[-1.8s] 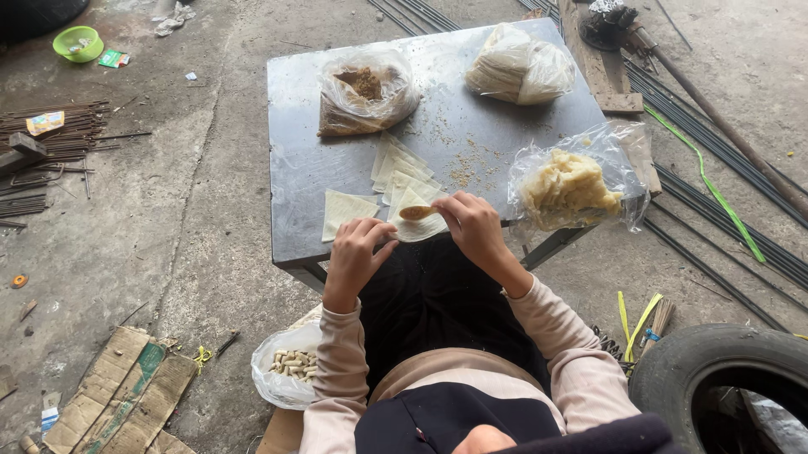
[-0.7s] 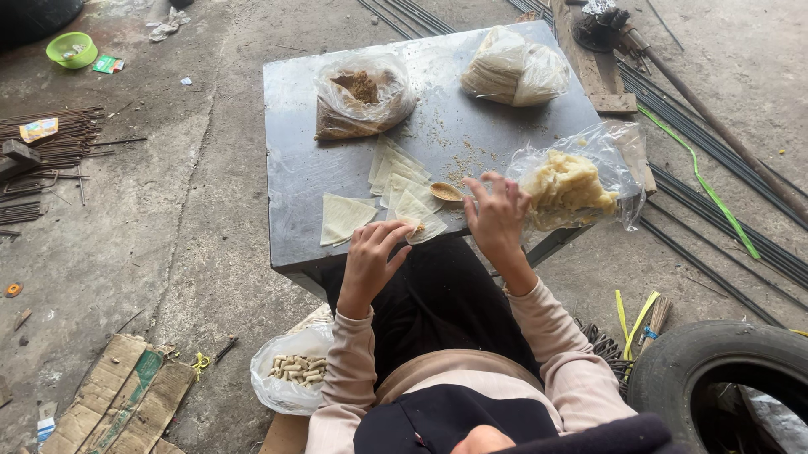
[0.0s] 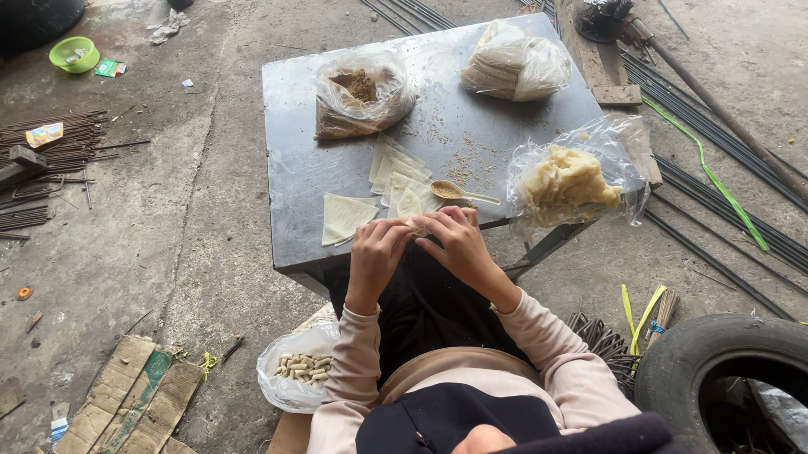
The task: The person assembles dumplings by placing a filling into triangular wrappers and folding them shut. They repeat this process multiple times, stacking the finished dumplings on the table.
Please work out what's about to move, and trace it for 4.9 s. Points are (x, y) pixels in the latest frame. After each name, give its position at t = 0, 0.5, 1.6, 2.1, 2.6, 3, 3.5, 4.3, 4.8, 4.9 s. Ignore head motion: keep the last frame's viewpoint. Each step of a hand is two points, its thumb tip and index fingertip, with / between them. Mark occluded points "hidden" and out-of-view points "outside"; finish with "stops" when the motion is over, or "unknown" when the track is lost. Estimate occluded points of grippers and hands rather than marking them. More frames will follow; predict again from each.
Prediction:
wooden spoon: (460, 193) (460, 193) (460, 193) (460, 193) (460, 193) (460, 193) (460, 193) (460, 193) (450, 207) (449, 203)
triangular dumpling wrapper: (415, 227) (411, 225) (403, 217) (405, 213) (403, 206) (403, 202) (400, 205) (378, 207) (290, 358) (287, 371)
left hand: (409, 234)/(407, 227) (405, 225)/(402, 216) (405, 220)/(403, 210) (406, 215)/(401, 207) (404, 211)/(399, 199) (404, 212)/(399, 194) (403, 215)/(397, 207) (400, 221)/(379, 198) (294, 338)/(293, 338) (292, 347)/(289, 349)
right hand: (418, 243)/(415, 218) (413, 222)/(413, 215) (413, 220)/(409, 209) (415, 212)/(411, 206) (411, 207)/(407, 200) (409, 202)/(407, 195) (412, 197)/(406, 187) (406, 178)/(406, 164) (476, 199)/(489, 185) (482, 198)/(494, 194)

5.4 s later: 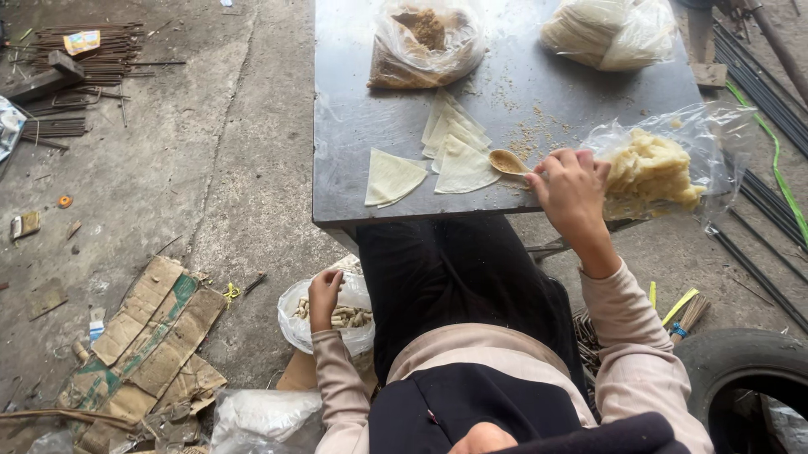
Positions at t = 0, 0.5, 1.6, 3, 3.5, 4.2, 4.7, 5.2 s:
wooden spoon: (521, 169) (478, 20) (504, 104) hidden (482, 38) (504, 106) (524, 164) (524, 164)
triangular dumpling wrapper: (465, 169) (465, 169) (476, 180) (470, 182) (466, 189) (461, 193) (467, 189) (458, 187)
left hand: (345, 264)/(344, 264) (455, 201)/(456, 179) (455, 190)/(452, 185) (455, 194)/(452, 185) (446, 206)/(441, 200) (443, 202)/(441, 186) (451, 212)/(455, 197) (452, 205)/(450, 198)
right hand: (527, 176)/(539, 171) (499, 16)/(493, 21) (521, 101)/(512, 106) (436, 47)/(437, 48) (497, 21)/(488, 30) (500, 195)/(496, 186) (493, 202)/(499, 192) (461, 212)/(463, 191)

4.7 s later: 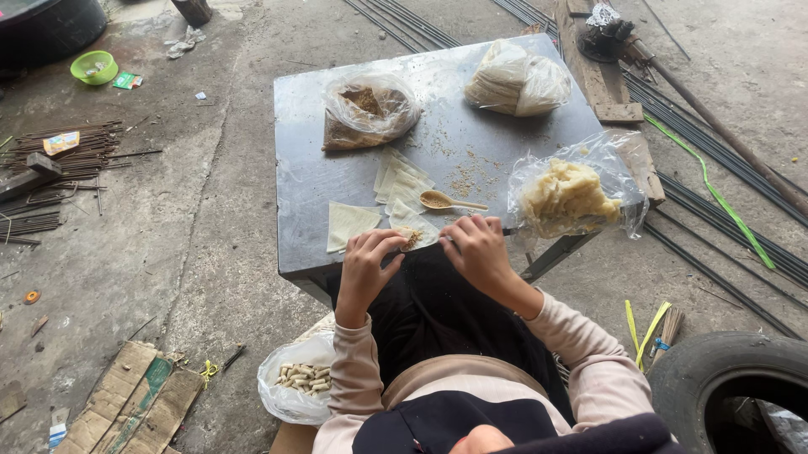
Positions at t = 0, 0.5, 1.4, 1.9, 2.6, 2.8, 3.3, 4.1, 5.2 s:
triangular dumpling wrapper: (417, 235) (408, 234) (402, 229) (400, 224) stops
left hand: (403, 257)/(403, 243) (402, 250)/(399, 244) (401, 235)/(396, 232) (401, 232)/(395, 228) (401, 236)/(398, 222) (401, 240)/(398, 230) (400, 235)/(397, 225) (402, 235)/(395, 232) (399, 232)/(397, 219)
right hand: (440, 242)/(444, 233) (411, 256)/(410, 236) (412, 233)/(404, 228) (410, 234)/(402, 222) (410, 229)/(406, 221) (407, 232)/(406, 224) (406, 232)/(405, 224) (411, 236)/(406, 228) (409, 224)/(403, 214)

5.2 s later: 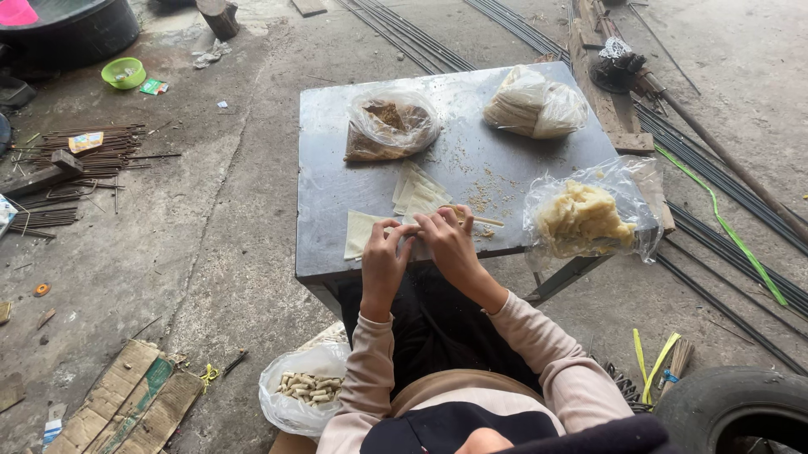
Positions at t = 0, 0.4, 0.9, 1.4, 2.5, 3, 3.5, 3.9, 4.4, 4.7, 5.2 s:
wooden spoon: (472, 218) (472, 218) (439, 234) (436, 181) (407, 111) (450, 163) (468, 211) (449, 227) (441, 232) stops
triangular dumpling wrapper: (413, 227) (408, 234) (293, 367) hidden hidden hidden hidden hidden hidden hidden hidden
triangular dumpling wrapper: hidden hidden (422, 220) (422, 220) (422, 220) (425, 210) (422, 241) (415, 250) stops
left hand: (412, 239)/(411, 226) (408, 241)/(400, 227) (301, 367)/(289, 360) (334, 326)/(335, 325) (404, 229)/(403, 226) (411, 212)/(407, 210) (405, 245)/(401, 240) (392, 264)/(389, 261) (389, 265)/(389, 257) (392, 269)/(388, 262) (395, 266)/(391, 264)
right hand: (422, 232)/(417, 222) (446, 227)/(449, 203) (469, 243)/(476, 224) (478, 184)/(480, 182) (421, 103)/(418, 112) (464, 162)/(463, 165) (483, 212)/(478, 208) (461, 228)/(457, 224) (454, 229)/(451, 227) (450, 230)/(447, 229) (455, 230)/(453, 228)

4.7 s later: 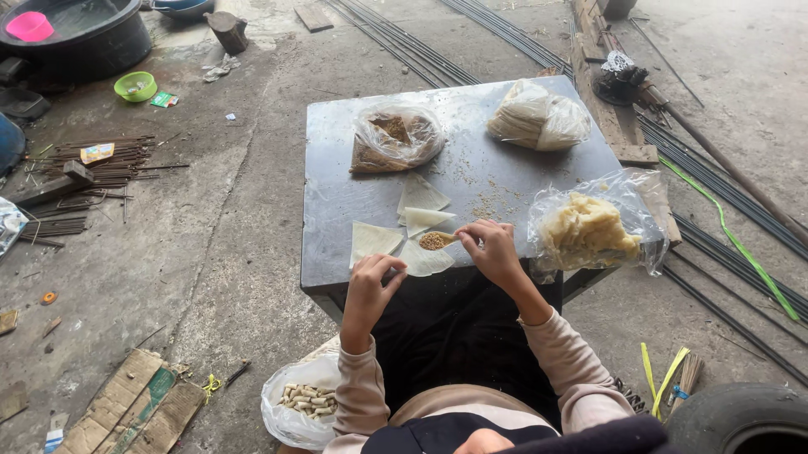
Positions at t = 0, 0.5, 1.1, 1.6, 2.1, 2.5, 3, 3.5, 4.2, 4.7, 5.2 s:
wooden spoon: (449, 238) (453, 240) (445, 246) (436, 247) (437, 250) (438, 249) (470, 226) stops
left hand: (405, 275)/(401, 268) (407, 272)/(403, 270) (405, 275)/(402, 273) (402, 274)/(398, 272) (405, 272)/(401, 267) (409, 271)/(406, 266) (415, 276)/(410, 254) (417, 283)/(414, 268) (412, 258)/(412, 250) (416, 261)/(412, 258) (415, 266)/(412, 260)
right hand: (461, 236)/(458, 235) (466, 235)/(464, 234) (453, 244)/(451, 242) (442, 248)/(442, 245) (442, 250)/(440, 245) (444, 250)/(444, 243) (477, 227)/(478, 224) (444, 281)/(446, 265) (418, 256)/(422, 252) (420, 261)/(422, 254) (422, 262)/(421, 256)

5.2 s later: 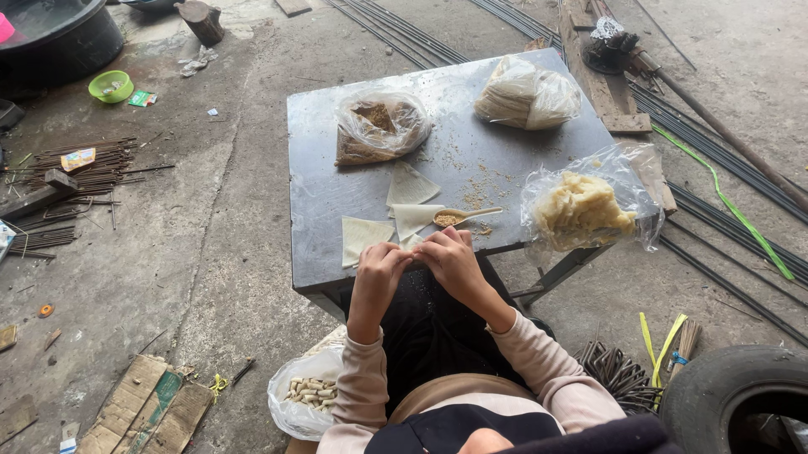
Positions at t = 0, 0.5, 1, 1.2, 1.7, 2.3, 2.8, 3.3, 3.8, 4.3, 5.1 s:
wooden spoon: (463, 216) (463, 216) (463, 216) (463, 216) (463, 216) (463, 216) (463, 216) (463, 216) (447, 226) (452, 223) (466, 210)
triangular dumpling wrapper: (413, 250) (412, 248) (414, 254) (412, 252) (408, 250) (409, 242) (406, 236) (418, 232) (312, 377) hidden hidden
curled triangular dumpling wrapper: (414, 217) (414, 217) (414, 217) (414, 217) (412, 210) (423, 200) (425, 203) (417, 207) (417, 207) (417, 207) (424, 203)
left hand: (410, 260)/(407, 254) (411, 260)/(407, 252) (410, 259)/(407, 252) (410, 258)/(406, 252) (399, 229)/(397, 204) (412, 198)/(404, 184) (404, 203)/(405, 190) (409, 236)/(407, 222) (315, 364)/(312, 360) (363, 327)/(364, 335) (414, 205)/(408, 204)
right hand: (416, 256)/(416, 249) (417, 255)/(415, 250) (416, 256)/(416, 250) (415, 258)/(416, 247) (419, 256)/(415, 249) (417, 246)/(409, 236) (416, 240)/(409, 231) (433, 228)/(426, 213) (477, 209)/(479, 202) (473, 215)/(478, 213) (462, 207)/(468, 211)

